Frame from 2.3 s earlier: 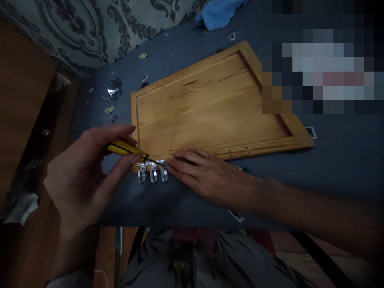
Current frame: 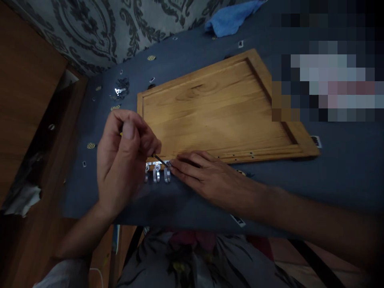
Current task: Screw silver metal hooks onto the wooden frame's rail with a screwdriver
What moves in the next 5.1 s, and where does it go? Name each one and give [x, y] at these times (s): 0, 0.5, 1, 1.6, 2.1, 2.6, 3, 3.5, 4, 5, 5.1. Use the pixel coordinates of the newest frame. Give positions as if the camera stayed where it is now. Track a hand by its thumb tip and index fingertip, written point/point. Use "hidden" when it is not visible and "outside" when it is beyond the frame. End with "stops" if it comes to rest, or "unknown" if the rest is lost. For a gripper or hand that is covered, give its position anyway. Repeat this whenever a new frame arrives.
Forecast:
yellow and black screwdriver: [154, 154] [158, 156] [144, 157] [152, 161] [159, 163] [165, 165] [162, 163] [154, 155] [165, 164] stops
left hand: [149, 116]/[145, 131] [125, 74]/[127, 140] [52, 89]/[114, 144] [95, 103]/[129, 152] [129, 114]/[142, 151] [156, 117]/[166, 125] [148, 117]/[159, 122] [149, 96]/[169, 119] [158, 100]/[170, 120] [141, 98]/[156, 115] [148, 97]/[161, 111]

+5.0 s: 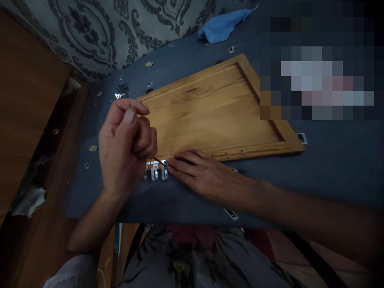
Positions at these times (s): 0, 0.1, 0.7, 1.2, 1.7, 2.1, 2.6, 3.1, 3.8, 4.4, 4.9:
yellow and black screwdriver: [155, 158] [156, 159] [151, 157] [151, 155] [134, 151] [151, 161] [153, 161] [159, 163] [145, 148] [143, 145] [136, 142]
left hand: [136, 104]/[149, 118] [142, 103]/[152, 114] [137, 107]/[145, 114] [128, 108]/[140, 120] [96, 107]/[102, 112] [121, 121]/[131, 126] [121, 123]/[134, 130] [149, 126]/[145, 132] [131, 105]/[149, 125] [119, 105]/[145, 125] [134, 102]/[148, 123]

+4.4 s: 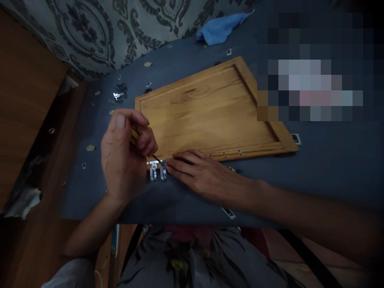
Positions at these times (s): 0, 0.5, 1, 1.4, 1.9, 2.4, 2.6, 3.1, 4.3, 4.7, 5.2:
yellow and black screwdriver: [143, 145] [136, 142] [138, 150] [130, 144] [132, 153] [132, 151] [118, 150] [130, 153] [136, 150] [128, 149] [133, 155]
left hand: [119, 104]/[145, 125] [134, 102]/[147, 124] [125, 119]/[139, 135] [129, 112]/[139, 129] [123, 115]/[132, 131] [131, 113]/[135, 125] [104, 112]/[115, 126] [114, 117]/[130, 132] [142, 122]/[153, 126] [110, 110]/[126, 124] [116, 115]/[136, 136]

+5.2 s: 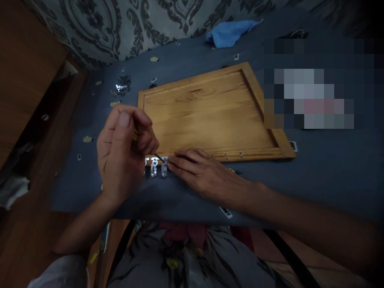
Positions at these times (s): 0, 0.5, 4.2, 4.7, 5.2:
yellow and black screwdriver: [145, 146] [159, 155] hidden hidden [103, 143]
left hand: [133, 100]/[150, 126] [151, 112]/[164, 126] unknown

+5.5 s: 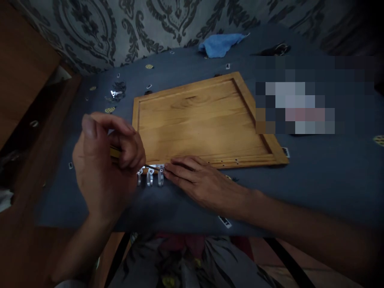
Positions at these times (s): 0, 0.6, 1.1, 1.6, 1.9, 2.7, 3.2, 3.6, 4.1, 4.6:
yellow and black screwdriver: [125, 158] [138, 161] [151, 165] hidden hidden [155, 165] [154, 165] hidden hidden hidden
left hand: [91, 94]/[130, 134] [123, 110]/[147, 141] [155, 120]/[166, 124] [172, 114]/[182, 132] [179, 136]/[188, 146] unknown

